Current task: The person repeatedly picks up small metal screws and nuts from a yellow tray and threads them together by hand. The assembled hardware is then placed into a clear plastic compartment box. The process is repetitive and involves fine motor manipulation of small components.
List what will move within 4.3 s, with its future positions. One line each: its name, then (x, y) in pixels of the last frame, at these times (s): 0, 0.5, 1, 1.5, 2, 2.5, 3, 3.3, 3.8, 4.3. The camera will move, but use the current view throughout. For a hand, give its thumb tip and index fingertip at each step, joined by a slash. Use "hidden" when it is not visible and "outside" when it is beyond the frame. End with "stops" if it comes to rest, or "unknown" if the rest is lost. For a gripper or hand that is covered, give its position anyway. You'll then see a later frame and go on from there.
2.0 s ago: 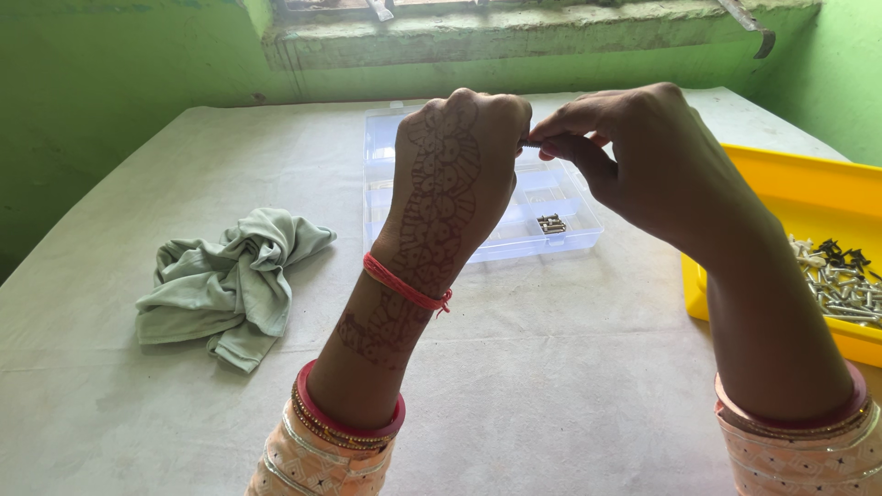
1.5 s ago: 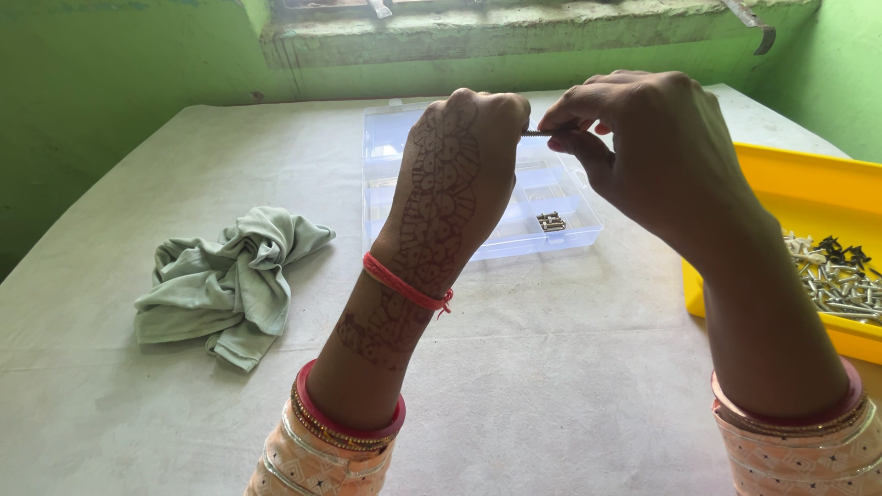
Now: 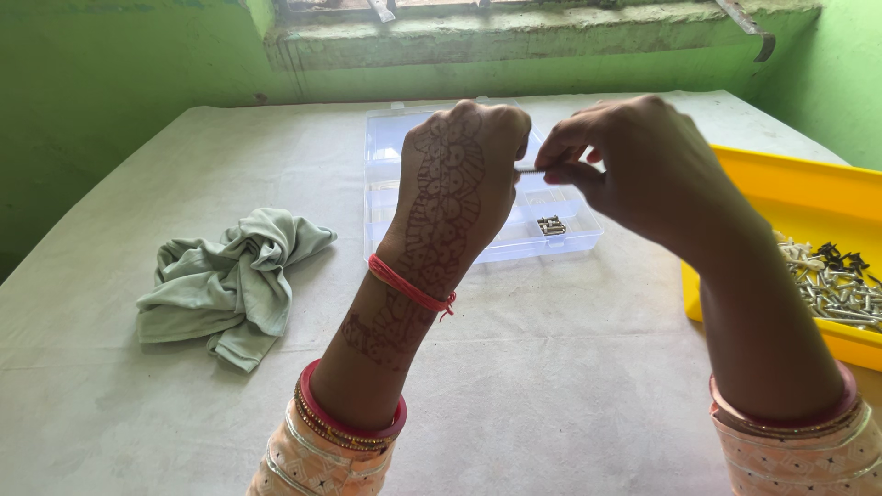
long silver screw: (532, 171) (507, 231) (503, 240) (501, 245) hidden hidden hidden hidden hidden hidden
long silver screw: hidden hidden hidden hidden hidden hidden hidden (759, 240) (759, 156) (516, 159)
left hand: (512, 140)/(507, 156) (526, 135)/(497, 151) (521, 133)/(506, 150) (536, 153)/(515, 143) (540, 179)/(516, 160) (553, 185)/(531, 162) (549, 187)/(526, 168) (550, 186)/(522, 168) (553, 189)/(522, 161) (492, 156)/(490, 173)
right hand: (548, 172)/(538, 168) (525, 215)/(525, 225) (514, 228)/(504, 230) (519, 235)/(506, 241) (636, 191)/(614, 183) (872, 342)/(836, 275) (770, 268)/(777, 217) (766, 244)/(766, 230) (753, 181)/(765, 173) (523, 154)/(522, 141)

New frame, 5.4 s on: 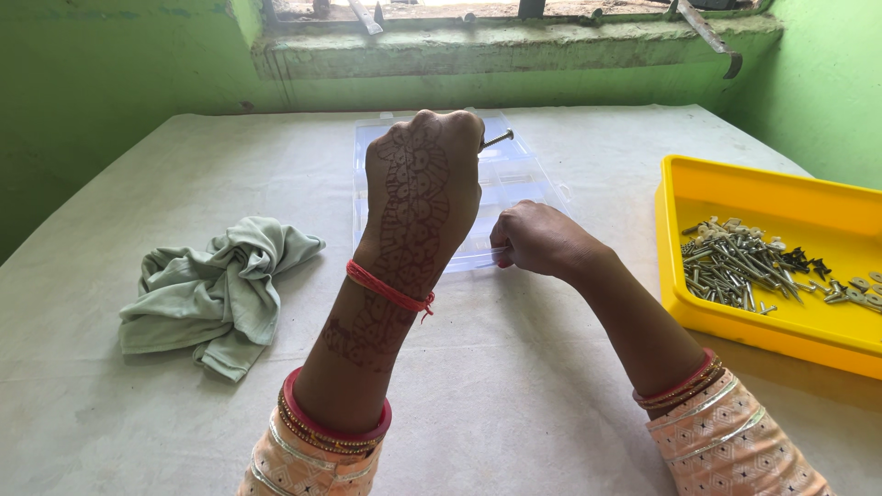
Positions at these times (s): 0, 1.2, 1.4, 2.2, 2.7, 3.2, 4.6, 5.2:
long silver screw: (496, 139) (501, 137) (504, 134) (509, 136) (510, 137) (513, 141) (515, 138) (510, 156)
left hand: (465, 141)/(466, 138) (469, 136)/(470, 133) (470, 140)/(472, 130) (481, 131)/(477, 128) (483, 132)/(478, 131) (492, 131)/(485, 134) (489, 131)/(481, 134) (483, 145)/(477, 157)
right hand: (504, 252)/(504, 261) (488, 250)/(496, 244) (483, 235)/(491, 240) (487, 240)/(482, 238) (495, 243)/(494, 236) (490, 236)/(497, 233) (521, 224)/(506, 241) (525, 134)/(503, 139)

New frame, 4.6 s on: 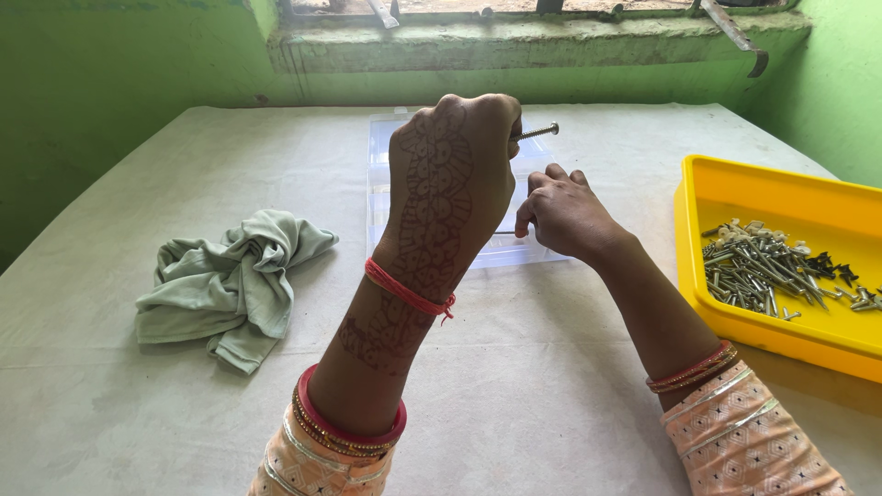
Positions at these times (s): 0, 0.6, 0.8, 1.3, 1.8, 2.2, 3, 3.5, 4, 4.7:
long silver screw: (537, 132) (539, 149) (535, 152) (538, 150) (531, 151) (524, 154) (531, 149) stops
left hand: (511, 125)/(503, 127) (503, 139)/(496, 151) (511, 148)/(502, 159) (508, 136)/(505, 147) (503, 134)/(502, 149) (513, 129)/(503, 143) (515, 131)/(503, 146) (508, 129)/(502, 132) (516, 123)/(499, 145) (507, 123)/(497, 146)
right hand: (536, 221)/(521, 238) (547, 128)/(524, 133) (536, 157)/(526, 143) (541, 154)/(528, 148) (530, 154)/(530, 146) stops

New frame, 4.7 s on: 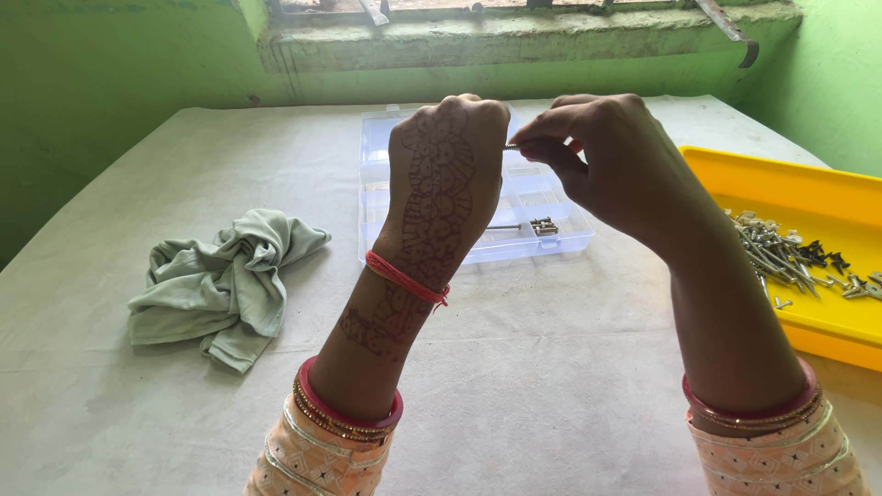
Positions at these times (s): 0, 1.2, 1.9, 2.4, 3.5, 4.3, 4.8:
long silver screw: (513, 146) (496, 225) stops
long silver screw: hidden hidden hidden hidden hidden (539, 84) (516, 130)
left hand: (495, 118)/(486, 141) (511, 178)/(474, 161) (513, 194)/(477, 171) (523, 197)/(476, 180) (520, 213)/(486, 183) (496, 129)/(501, 139) (481, 102)/(485, 128)
right hand: (519, 150)/(513, 141) (515, 220)/(515, 225) (511, 217)/(512, 219) (532, 195)/(512, 208) (741, 257)/(737, 244) (525, 114)/(546, 60) (540, 126)/(530, 114)

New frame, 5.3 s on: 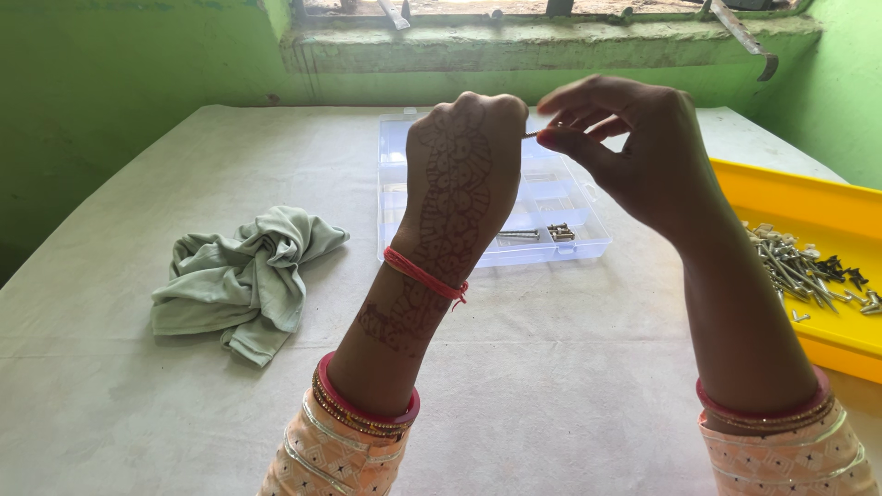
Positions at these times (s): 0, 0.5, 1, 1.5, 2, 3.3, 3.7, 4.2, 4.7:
long silver screw: (536, 134) (529, 114) (540, 116) (545, 140) (552, 148) (566, 147) (566, 148) (561, 148) (570, 150)
left hand: (514, 109)/(503, 137) (484, 119)/(491, 109) (510, 109)/(504, 112) (520, 116)/(504, 142) (543, 135)/(530, 153) (552, 129)/(542, 152) (550, 129)/(543, 147) (544, 124)/(535, 147) (553, 134)/(539, 144)
right hand: (548, 136)/(544, 117) (526, 234)/(518, 230) (528, 240)/(522, 234) (556, 125)/(527, 142) (566, 149)/(562, 136) (583, 146)/(582, 140) (572, 153)/(575, 140) stops

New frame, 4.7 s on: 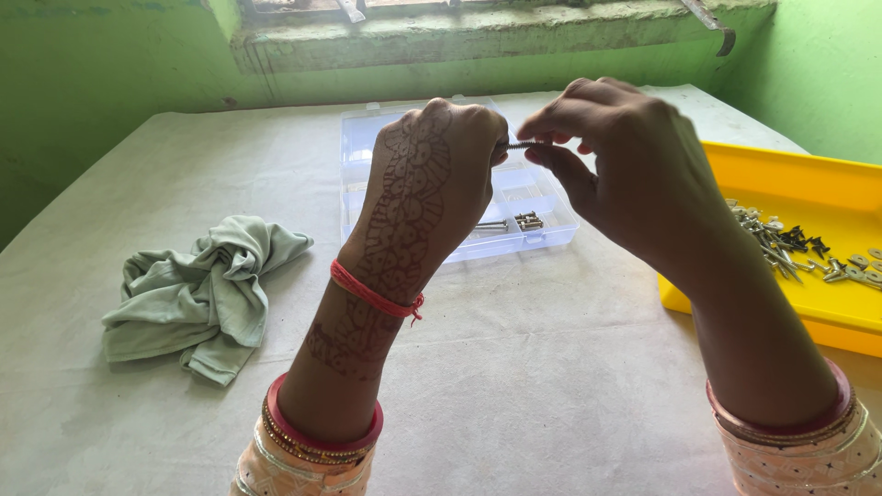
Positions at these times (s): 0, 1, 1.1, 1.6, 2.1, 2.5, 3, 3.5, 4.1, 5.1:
long silver screw: (522, 145) (511, 145) (513, 141) (503, 143) (509, 146) (509, 147) (504, 151) (507, 148) (494, 157) (485, 235)
left hand: (504, 129)/(492, 141) (487, 116)/(482, 142) (489, 116)/(484, 140) (491, 108)/(481, 135) (485, 124)/(478, 152) (484, 123)/(477, 144) (483, 116)/(478, 149) (486, 129)/(477, 151) (474, 119)/(471, 145) (507, 150)/(471, 158)
right hand: (526, 151)/(526, 137) (519, 161)/(500, 142) (520, 141)/(510, 135) (523, 138)/(507, 142) (521, 140)/(513, 142) (522, 145)/(511, 137) (516, 145)/(511, 146) (511, 151)/(513, 145) (504, 162)/(500, 159) (494, 227)/(493, 229)

